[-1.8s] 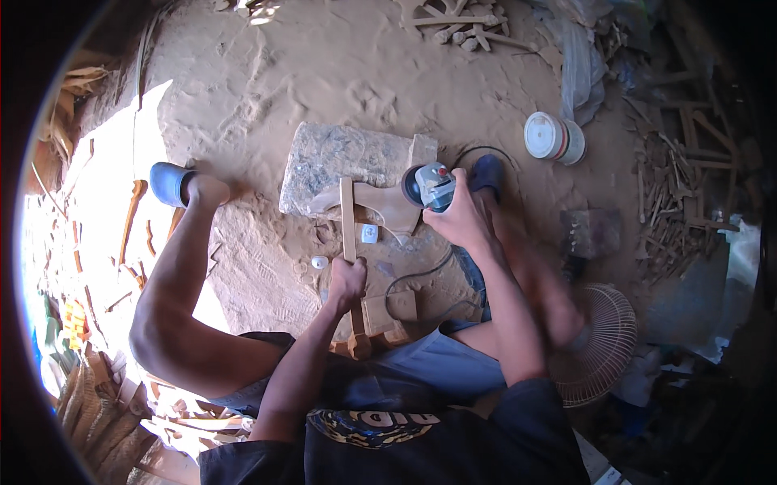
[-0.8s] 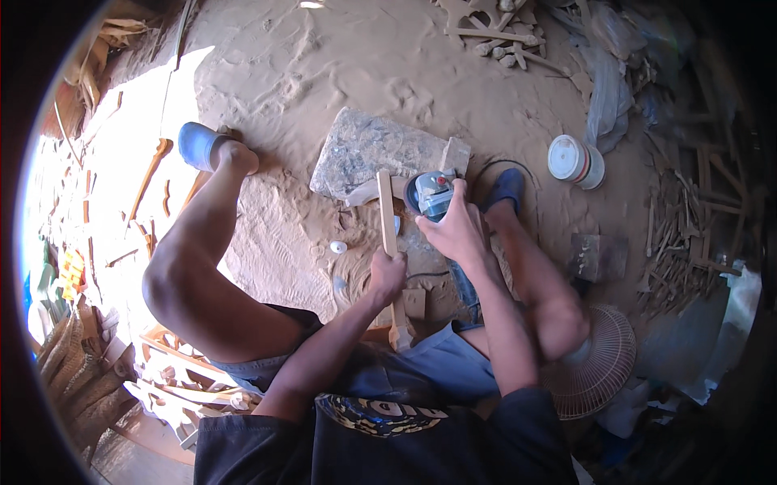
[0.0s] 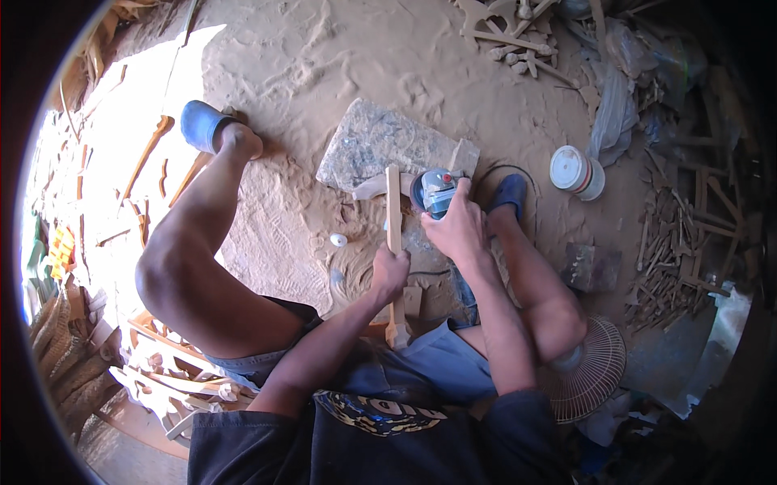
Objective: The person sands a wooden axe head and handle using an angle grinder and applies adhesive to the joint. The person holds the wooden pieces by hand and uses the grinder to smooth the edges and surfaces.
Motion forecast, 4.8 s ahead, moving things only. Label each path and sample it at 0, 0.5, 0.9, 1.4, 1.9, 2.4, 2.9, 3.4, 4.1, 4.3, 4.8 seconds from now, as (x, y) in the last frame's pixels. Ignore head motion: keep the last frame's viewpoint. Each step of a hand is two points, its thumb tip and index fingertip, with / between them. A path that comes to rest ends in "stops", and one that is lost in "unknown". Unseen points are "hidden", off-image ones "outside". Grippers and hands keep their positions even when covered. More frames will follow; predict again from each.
wooden axe: (393, 216) (392, 216) (392, 216) (392, 216) (393, 214) (388, 215) (369, 154) (379, 187) (382, 207) stops
angle grinder: (442, 202) (444, 199) (435, 197) (431, 192) (438, 184) (468, 198) (525, 227) (503, 230) (488, 233) stops
left hand: (403, 251)/(398, 251) (404, 252)/(399, 251) (404, 253)/(399, 251) (402, 252)/(398, 251) (403, 252)/(399, 251) (402, 249)/(399, 252) (364, 183)/(358, 179) (372, 212)/(364, 208) (375, 232)/(364, 234) (375, 232)/(364, 231) (373, 233)/(364, 227)
right hand: (430, 215)/(462, 188) (433, 211)/(468, 181) (423, 211)/(457, 181) (419, 204)/(454, 176) (424, 194)/(460, 169) (454, 209)/(492, 185) (525, 209)/(537, 195) (487, 225)/(519, 213) (475, 233)/(508, 214) stops

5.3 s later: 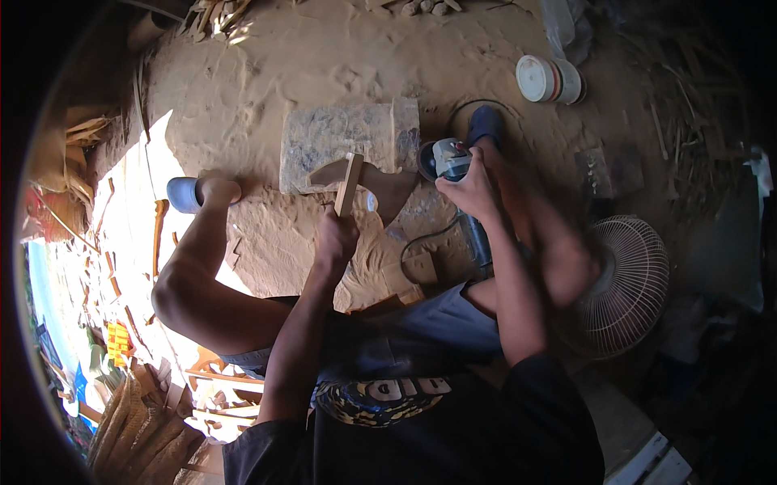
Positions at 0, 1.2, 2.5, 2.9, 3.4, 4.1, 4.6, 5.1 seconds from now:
wooden axe: (346, 192) (345, 187) (346, 187) (344, 187) (342, 187) (339, 187) (316, 176) (316, 200)
angle grinder: (455, 172) (422, 164) (428, 175) (432, 168) (421, 176) (438, 157) (446, 168) (391, 203)
left hand: (346, 217)/(342, 222) (348, 214)/(342, 215) (348, 215)/(339, 213) (344, 213)/(338, 215) (344, 214)/(338, 215) (342, 205)/(338, 215) (321, 192)/(339, 200) (331, 219)/(343, 237)
right hand: (439, 180)/(467, 149) (402, 176)/(422, 142) (411, 189)/(434, 153) (418, 182)/(443, 148) (403, 189)/(426, 153) (430, 173)/(459, 133) (433, 181)/(466, 137) (387, 220)/(401, 168)

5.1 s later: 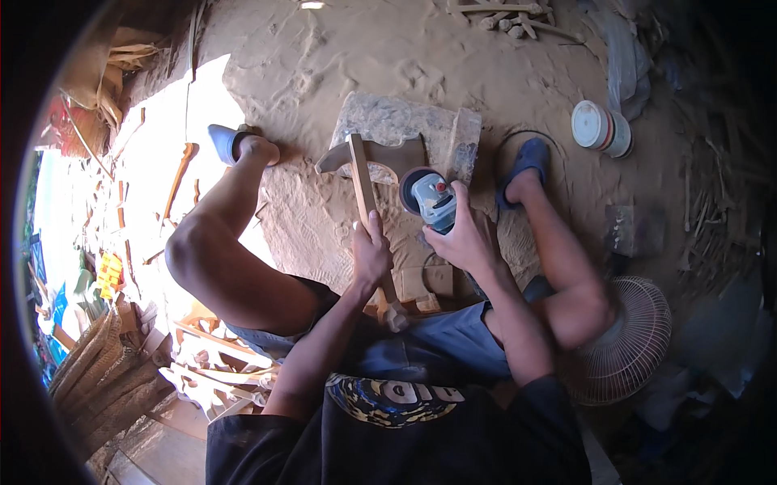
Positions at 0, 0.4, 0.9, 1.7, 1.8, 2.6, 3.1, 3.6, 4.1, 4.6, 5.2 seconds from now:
angle grinder: (439, 212) (436, 217) (447, 215) (471, 209) (465, 202) (401, 179) (409, 185) (431, 200) (415, 175) (400, 176) (417, 194)
left hand: (374, 211)/(380, 232) (376, 212)/(381, 235) (375, 211)/(384, 232) (369, 211)/(378, 234) (377, 215)/(381, 233) (387, 229)/(383, 229) stops
right hand: (431, 228)/(457, 181) (429, 232)/(453, 188) (435, 228)/(460, 185) (459, 224)/(489, 183) (453, 216)/(484, 174) (397, 193)/(421, 147) (407, 201)/(433, 156) (424, 214)/(453, 174) (408, 193)/(438, 150) (397, 193)/(422, 150) (415, 211)/(443, 169)

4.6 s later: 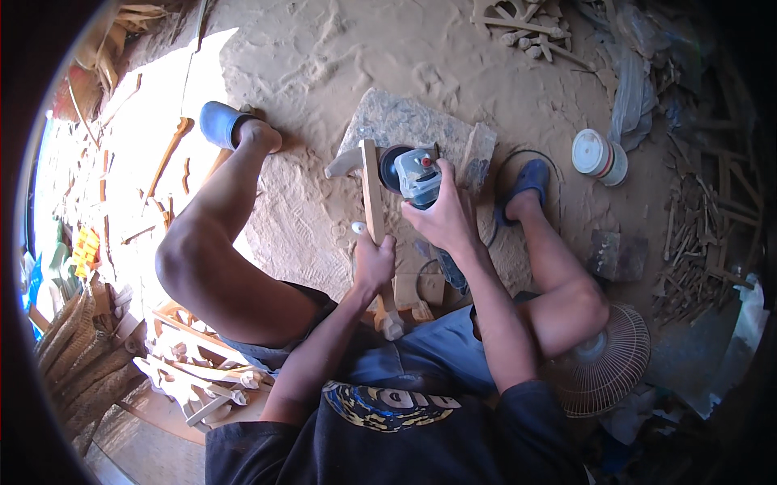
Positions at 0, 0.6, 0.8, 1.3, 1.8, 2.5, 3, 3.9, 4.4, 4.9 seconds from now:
wooden axe: (371, 195) (371, 194) (373, 195) (363, 188) (404, 191) (387, 186) (335, 107) (285, 80) (310, 106) (314, 94)
angle grinder: (421, 188) (438, 212) (456, 222) (706, 314) (668, 366) (658, 394) (658, 410) (358, 179) (290, 145) (290, 145)
left hand: (390, 238)/(386, 236) (388, 236)/(383, 235) (390, 235)/(386, 235) (385, 232)/(383, 238) (423, 238)/(413, 245) (406, 261)/(401, 261) (358, 161)/(333, 164) (227, 49)/(245, 41) (263, 62)/(276, 62) (206, 8)/(192, 6)
right hand: (411, 203)/(441, 163) (427, 224)/(459, 184) (440, 229)/(470, 190) (579, 211)/(612, 186) (648, 254)/(625, 236) (648, 248)/(624, 228) (640, 249)/(621, 222) (400, 215)/(407, 202) (484, 136)/(456, 126) (483, 120)/(460, 98)

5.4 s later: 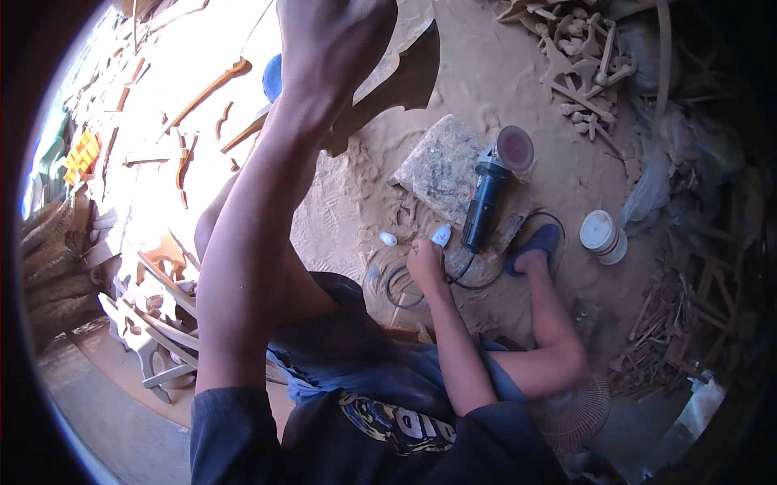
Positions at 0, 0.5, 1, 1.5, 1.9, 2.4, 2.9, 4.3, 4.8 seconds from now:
wooden axe: (364, 107) (359, 135) (387, 157) (420, 168) (419, 172) (420, 175) (402, 165) (415, 168) (417, 170)
small white glue bottle with nozzle: (388, 239) (388, 239) (388, 239) (388, 239) (388, 239) (388, 239) (388, 239) (527, 209) (516, 200)
left hand: outside outside (373, 6)/(373, 39) (418, 13)/(416, 47) (421, 20)/(415, 51) (419, 17)/(412, 53) (394, 8)/(391, 40) (407, 13)/(405, 47) (410, 19)/(407, 49)
right hand: (408, 250)/(413, 247) (426, 217)/(435, 207) (406, 231)/(402, 232) (488, 177)/(498, 161) (489, 193)/(496, 161) (468, 202)/(480, 162) (411, 260)/(416, 245) (511, 217)/(533, 197) (503, 210)/(527, 190)

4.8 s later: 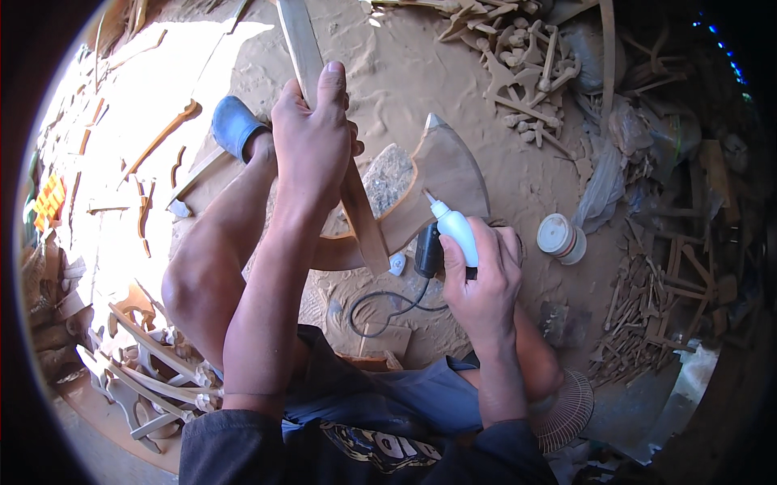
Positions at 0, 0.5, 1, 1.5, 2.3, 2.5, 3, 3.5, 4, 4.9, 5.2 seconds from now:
wooden axe: (358, 212) (360, 212) (362, 210) (361, 212) (368, 166) (379, 186) (364, 200) (387, 221) (400, 226) (402, 231) (402, 233)
angle grinder: (429, 246) (429, 246) (429, 246) (429, 246) (429, 246) (467, 203) (473, 248) (574, 293) (532, 276) (514, 263) (517, 264)
small white glue bottle with nozzle: (455, 230) (449, 233) (444, 232) (413, 283) (363, 273) (354, 271) stops
left hand: (340, 63)/(341, 93) (342, 64)/(343, 93) (348, 65)/(349, 94) (342, 57)/(342, 94) (346, 60)/(336, 84) (361, 64)/(353, 81) (362, 86)/(357, 112) (427, 145)/(411, 158) (448, 152)/(426, 161) (457, 157)/(432, 165) (457, 158)/(432, 166)
right hand: (446, 240)/(467, 217) (440, 239)/(460, 222) (434, 241)/(453, 221) (401, 288)/(416, 275) (401, 264)/(419, 252) (419, 250)/(448, 242) (437, 242)/(412, 238) (546, 306)/(547, 271) (459, 289)/(495, 261) (439, 274)/(475, 247) (437, 275)/(474, 246)

